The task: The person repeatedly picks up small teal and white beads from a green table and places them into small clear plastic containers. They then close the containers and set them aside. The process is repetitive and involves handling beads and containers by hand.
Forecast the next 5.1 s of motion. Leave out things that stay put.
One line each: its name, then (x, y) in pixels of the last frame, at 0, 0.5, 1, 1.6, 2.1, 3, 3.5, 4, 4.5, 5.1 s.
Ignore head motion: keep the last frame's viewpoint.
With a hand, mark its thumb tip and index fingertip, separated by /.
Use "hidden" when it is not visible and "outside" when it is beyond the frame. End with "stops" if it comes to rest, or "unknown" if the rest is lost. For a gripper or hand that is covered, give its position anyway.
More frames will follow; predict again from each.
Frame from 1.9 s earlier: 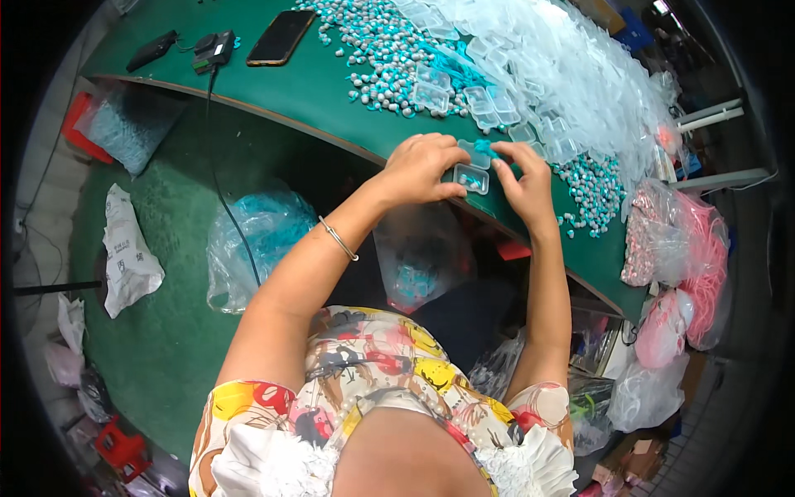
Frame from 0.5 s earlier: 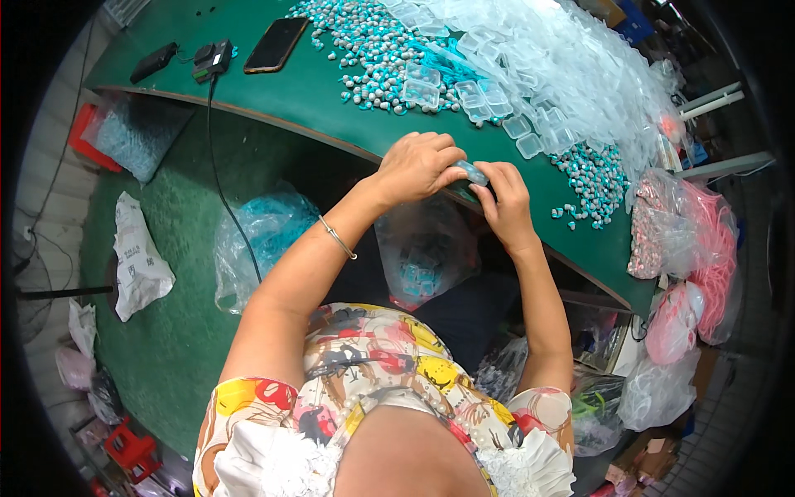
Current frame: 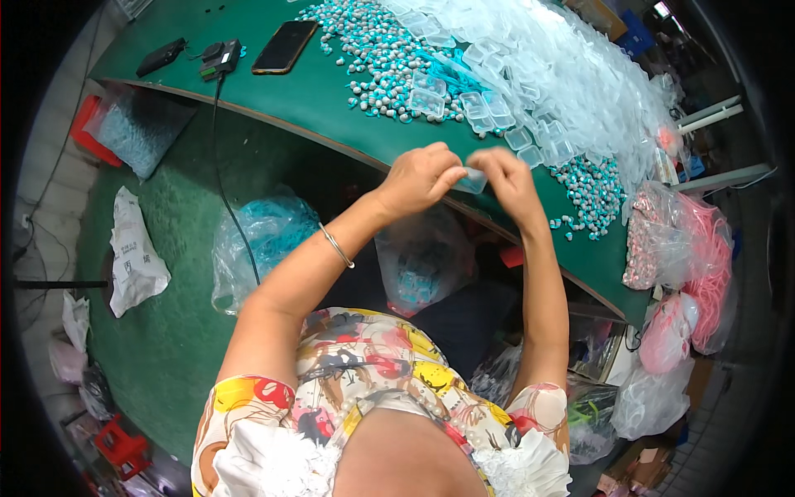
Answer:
clear plastic container: (524, 147) (517, 136) (490, 181) (490, 181) (490, 181) (490, 176) (491, 180) (488, 179) stops
teal cord bundle: hidden hidden hidden hidden hidden hidden hidden (469, 82) (486, 174) (481, 183)
teal and white bead: hidden hidden hidden (456, 152) (475, 180) hidden hidden hidden hidden hidden
teal and white bead: hidden hidden hidden hidden (545, 215) (483, 190) (488, 190) (487, 190) hidden hidden
left hand: (461, 177)/(453, 174) (458, 187)/(456, 178) (456, 113)/(458, 111) (450, 150)/(450, 142) (476, 182)/(478, 173) (472, 195)/(479, 176) (477, 198)/(484, 170) (478, 199)/(482, 170) stops
right hand: (472, 165)/(473, 157) (500, 127)/(505, 123) (520, 207)/(523, 197) (550, 223)/(554, 220) (544, 218)/(547, 216) (490, 190)/(495, 186) (490, 113)/(490, 105) (480, 88)/(473, 79) (497, 181)/(493, 169) (496, 189)/(493, 181)

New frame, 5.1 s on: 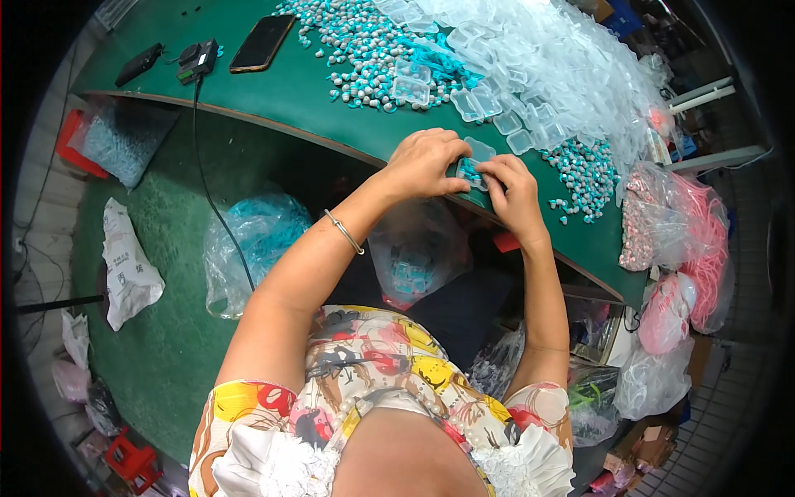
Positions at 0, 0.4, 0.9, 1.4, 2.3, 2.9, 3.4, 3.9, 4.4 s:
clear plastic container: (467, 106) (467, 106) (467, 106) (467, 106) (480, 172) (482, 175) (482, 175) (480, 172) (477, 168)
teal and white bead: hidden hidden hidden hidden hidden (550, 201) (503, 190) (500, 189) (479, 178)
left hand: (466, 186)/(467, 155) (465, 185)/(465, 155) (467, 186)/(476, 142) (467, 172)/(458, 164) (467, 121)/(465, 110) (464, 116)/(464, 110) (467, 172)/(470, 164) (471, 188)/(477, 163) (465, 194)/(472, 164)
right hand: (487, 176)/(483, 168) (500, 158)/(499, 144) (488, 176)/(492, 165) (473, 176)/(475, 166) (485, 179)/(491, 175) (548, 208)/(555, 200) (511, 193)/(511, 189) (503, 191)/(506, 181) (484, 184)/(487, 175)

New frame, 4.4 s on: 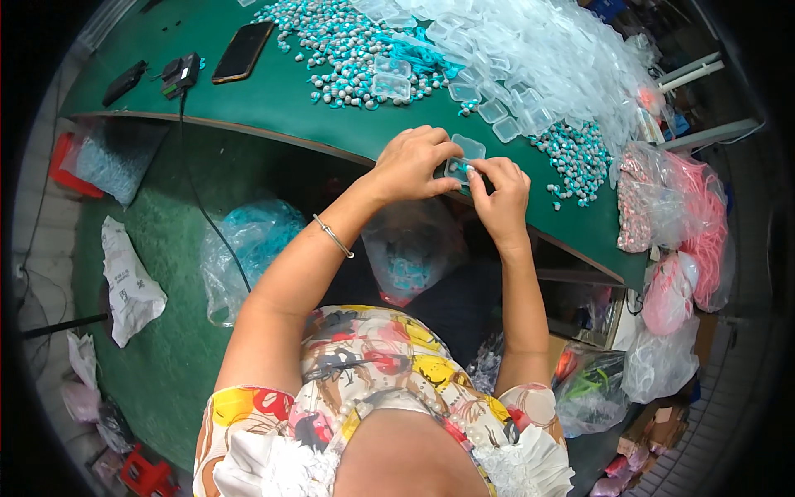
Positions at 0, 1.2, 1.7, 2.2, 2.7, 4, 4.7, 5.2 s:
clear plastic container: (463, 159) (465, 163) (464, 162) (461, 162) (461, 160) (462, 171) (462, 221) hidden
clear plastic container: (499, 119) (499, 119) (499, 119) (499, 119) (499, 119) (499, 119) (494, 130) (479, 146)
teal cord bundle: hidden (449, 70) (450, 70) (465, 158) (459, 168) hidden hidden hidden
left hand: (454, 186)/(458, 155) (457, 189)/(458, 159) (455, 188)/(456, 158) (453, 187)/(454, 156) (455, 188)/(454, 157) (452, 176)/(449, 161) (451, 229)/(444, 217) (448, 128)/(450, 111)
right hand: (472, 174)/(475, 165) (463, 77)/(454, 71) (456, 79)/(455, 74) (472, 165)/(474, 155) (469, 173)/(469, 163) (466, 180)/(471, 165) (481, 156)/(488, 140) (468, 161)/(472, 154)

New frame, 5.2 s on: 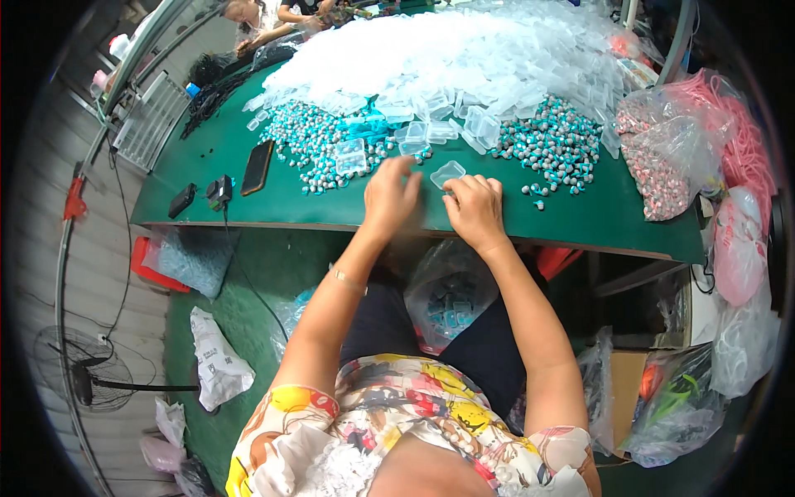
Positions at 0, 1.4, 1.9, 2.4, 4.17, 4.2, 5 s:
left hand: (417, 175)/(412, 161) (431, 186)/(426, 171) (455, 200)/(453, 188) (438, 210)/(436, 191) (440, 207)/(431, 177) (441, 207)/(431, 178) (445, 200)/(439, 190)
right hand: (445, 198)/(445, 190) (527, 181)/(525, 178) (468, 194)/(468, 189) (449, 191)/(447, 184) (451, 183)/(444, 176) (451, 183)/(444, 175) (452, 203)/(452, 189)

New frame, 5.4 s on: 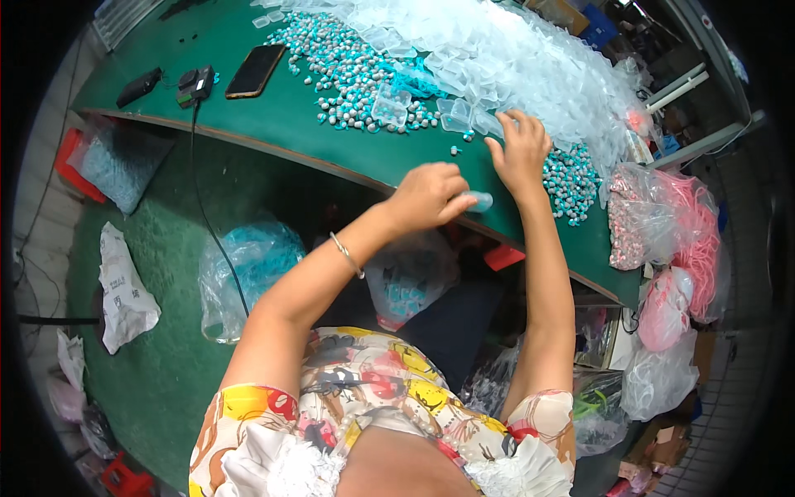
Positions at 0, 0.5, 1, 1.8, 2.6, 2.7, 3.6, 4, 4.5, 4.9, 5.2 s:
clear plastic container: hidden (525, 131) (476, 190) (476, 190) (476, 186) (475, 186) (468, 196) (477, 189) stops
teal cord bundle: hidden hidden hidden hidden hidden hidden (419, 92) (483, 153) (475, 193) stops
teal and white bead: hidden hidden hidden (542, 203) (468, 198) (466, 198) (473, 201) (476, 203) hidden hidden hidden
left hand: (473, 206)/(457, 196) (455, 153)/(452, 144) (449, 151)/(452, 145) (463, 193)/(466, 187) (462, 208)/(463, 190) (462, 209)/(464, 190) (465, 212)/(469, 187) (466, 210)/(470, 182) stops
right hand: (495, 130)/(500, 123) (522, 127)/(527, 121) (504, 177)/(507, 171) (544, 200)/(542, 197) (473, 201)/(478, 200) (475, 199)/(479, 198) (422, 100)/(423, 90) (488, 166)/(490, 153) (487, 198)/(489, 189) (498, 186)/(498, 176) (493, 188)/(499, 175)

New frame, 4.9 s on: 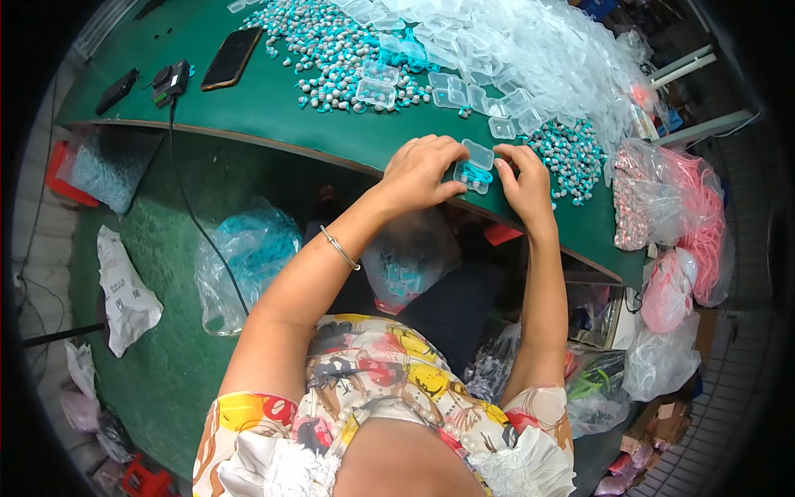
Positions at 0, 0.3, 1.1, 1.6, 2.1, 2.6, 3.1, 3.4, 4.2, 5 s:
clear plastic container: (475, 166) (477, 167) (476, 176) (472, 179) (467, 175) (461, 191) (458, 246) hidden hidden hidden
clear plastic container: (499, 119) (499, 119) (499, 119) (499, 119) (499, 119) (499, 119) (500, 121) (492, 146) (471, 158) (463, 151)
teal and white bead: hidden hidden hidden hidden hidden hidden hidden hidden (544, 203) (472, 159)
left hand: (459, 189)/(463, 158) (460, 187)/(464, 155) (461, 187)/(474, 151) (460, 186)/(466, 163) (460, 173)/(452, 164) (458, 188)/(452, 179) (453, 240)/(452, 226) (457, 190)/(456, 183) (460, 123)/(461, 113) (454, 178)/(462, 157)
right hand: (496, 163)/(496, 153) (490, 165)/(496, 151) (500, 191)/(500, 179) (487, 207)/(488, 189) (467, 176)/(472, 168) (464, 193)/(472, 186) (500, 144)/(503, 135) (488, 166)/(489, 160) (544, 203)/(549, 198) (476, 159)/(475, 150)

